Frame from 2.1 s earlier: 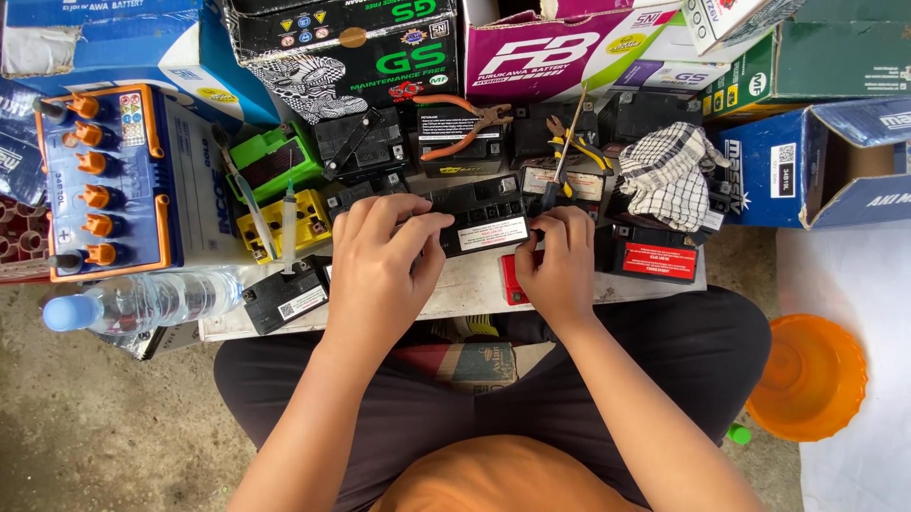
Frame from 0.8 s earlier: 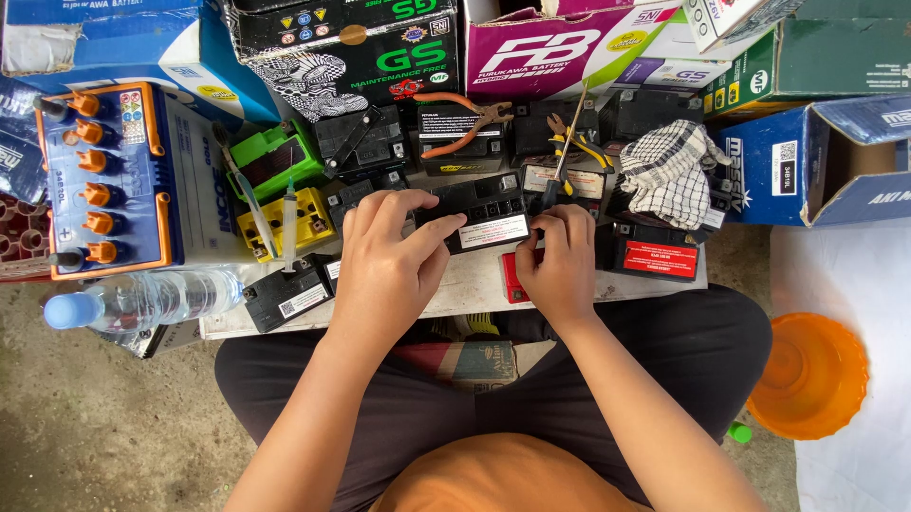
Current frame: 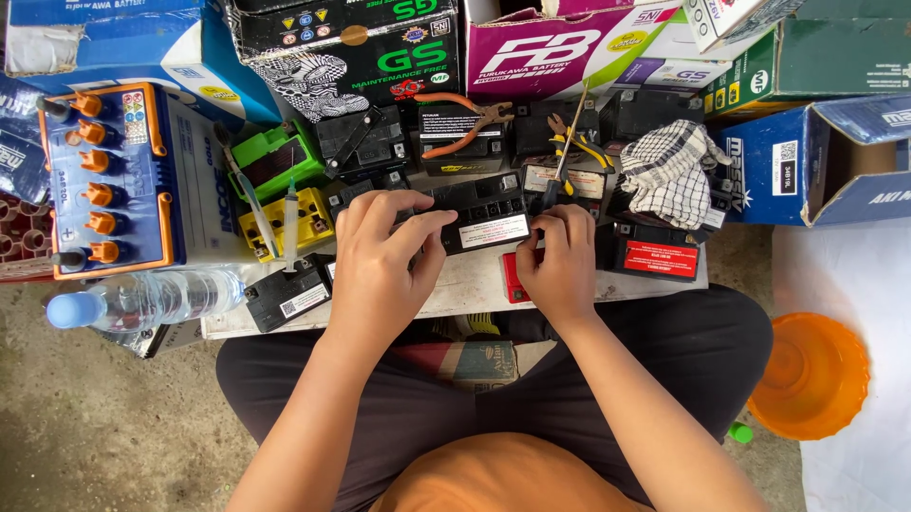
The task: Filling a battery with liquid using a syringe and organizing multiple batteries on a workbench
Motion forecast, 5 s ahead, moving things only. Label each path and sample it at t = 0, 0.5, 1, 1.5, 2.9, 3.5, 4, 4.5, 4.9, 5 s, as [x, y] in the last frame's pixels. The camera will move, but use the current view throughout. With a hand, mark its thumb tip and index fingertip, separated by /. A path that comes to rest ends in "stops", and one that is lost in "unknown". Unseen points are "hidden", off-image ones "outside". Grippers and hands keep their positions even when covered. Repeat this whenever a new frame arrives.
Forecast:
left hand: [428, 229]/[452, 219] [430, 232]/[458, 223] [436, 234]/[461, 225] [431, 226]/[453, 200] [359, 223]/[360, 189] [369, 216]/[370, 189] [369, 216]/[372, 187] [396, 206]/[388, 164] [467, 222]/[477, 181] [468, 221]/[479, 180]

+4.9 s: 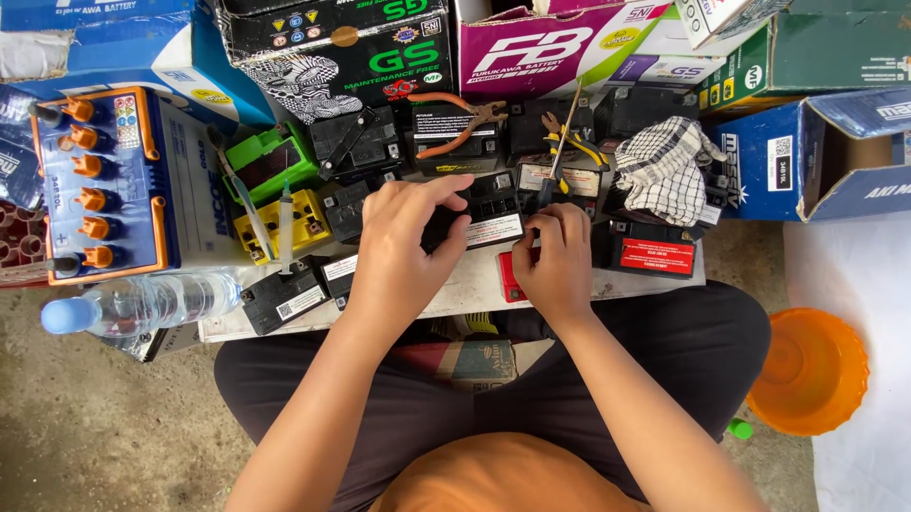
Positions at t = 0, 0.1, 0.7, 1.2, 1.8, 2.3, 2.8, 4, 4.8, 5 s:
left hand: [460, 222]/[469, 181] [461, 221]/[470, 180] [443, 221]/[451, 205] [461, 224]/[464, 214] [476, 217]/[474, 210] [451, 224]/[471, 216] [446, 225]/[467, 219] [378, 218]/[375, 179] [371, 206]/[367, 174] [379, 196]/[365, 157]

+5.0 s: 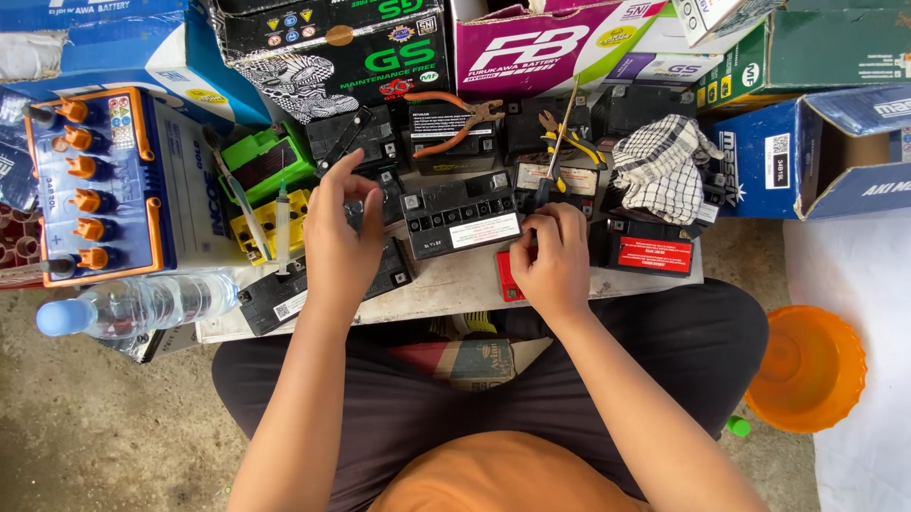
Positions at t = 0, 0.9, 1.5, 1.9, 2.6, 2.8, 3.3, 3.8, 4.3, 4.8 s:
left hand: [375, 196]/[361, 156] [484, 209]/[492, 182] [466, 203]/[475, 176] [449, 215]/[471, 209] [456, 216]/[480, 212] [423, 216]/[446, 189] [391, 236]/[365, 189] [399, 233]/[370, 173] [388, 237]/[368, 170] [383, 236]/[370, 163]

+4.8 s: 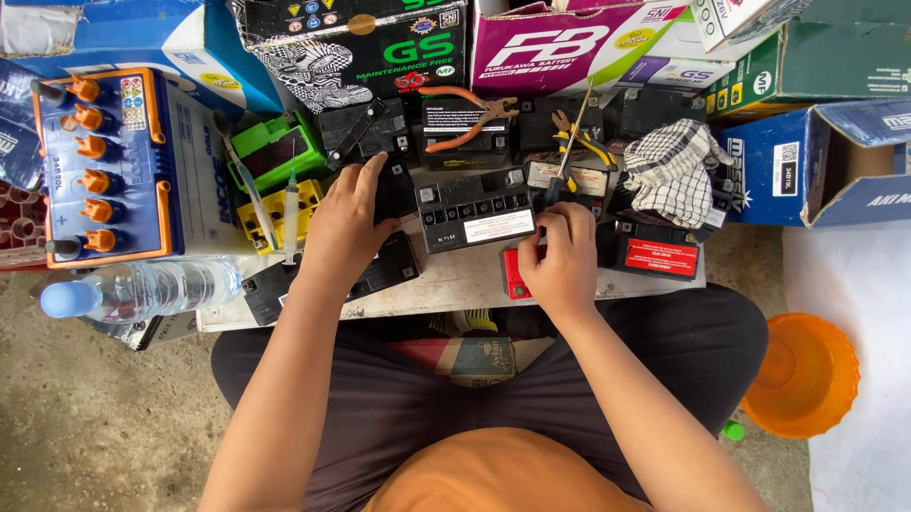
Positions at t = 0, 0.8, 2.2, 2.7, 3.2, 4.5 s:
small black battery with plain top: [374, 192] [374, 192] [379, 206] [383, 219] stops
left hand: [390, 229]/[381, 155] [391, 229]/[383, 160] [403, 234]/[391, 180] [408, 206]/[400, 181] [408, 199]/[405, 192] [412, 186]/[403, 184]

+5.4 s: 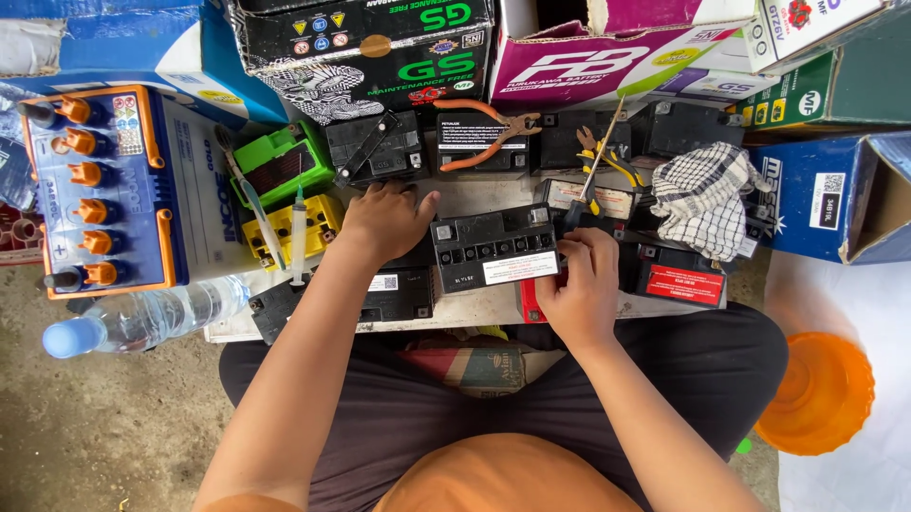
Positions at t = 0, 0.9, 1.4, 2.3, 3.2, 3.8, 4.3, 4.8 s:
left hand: [435, 193]/[413, 195] [442, 187]/[413, 200] [448, 190]/[412, 204] [444, 191]/[417, 204] [433, 188]/[404, 209] [428, 187]/[403, 213] [430, 191]/[404, 209] [423, 214]/[410, 207]

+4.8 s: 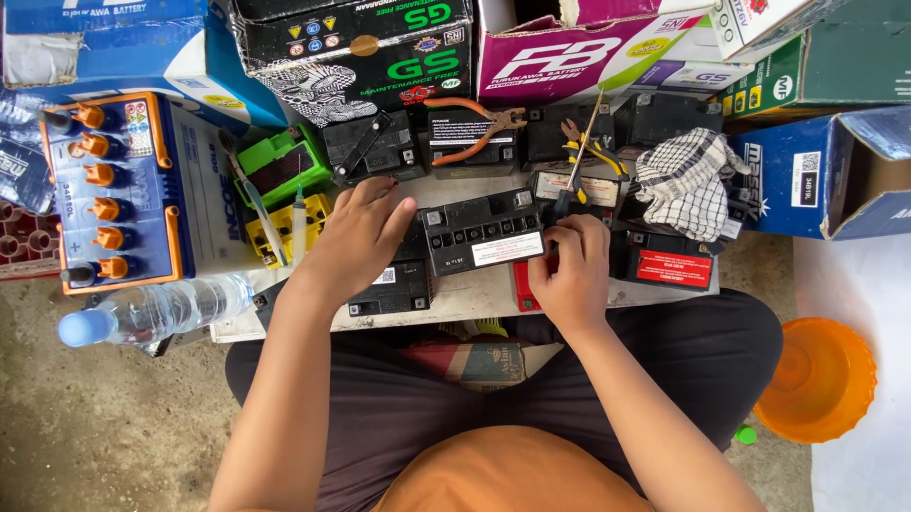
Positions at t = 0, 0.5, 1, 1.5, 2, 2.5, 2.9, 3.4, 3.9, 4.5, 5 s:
left hand: [414, 202]/[403, 199] [398, 312]/[411, 243] [495, 336]/[506, 255] [479, 304]/[484, 236] [454, 269]/[425, 204] stops
right hand: [550, 239]/[549, 244] [584, 237]/[590, 230] [509, 260]/[498, 246] [532, 234]/[541, 201] [530, 225]/[533, 195] [538, 228]/[547, 201] [533, 219]/[532, 213] [538, 217]/[535, 213] [535, 220]/[536, 212] [542, 214]/[537, 216] [529, 212]/[520, 204]

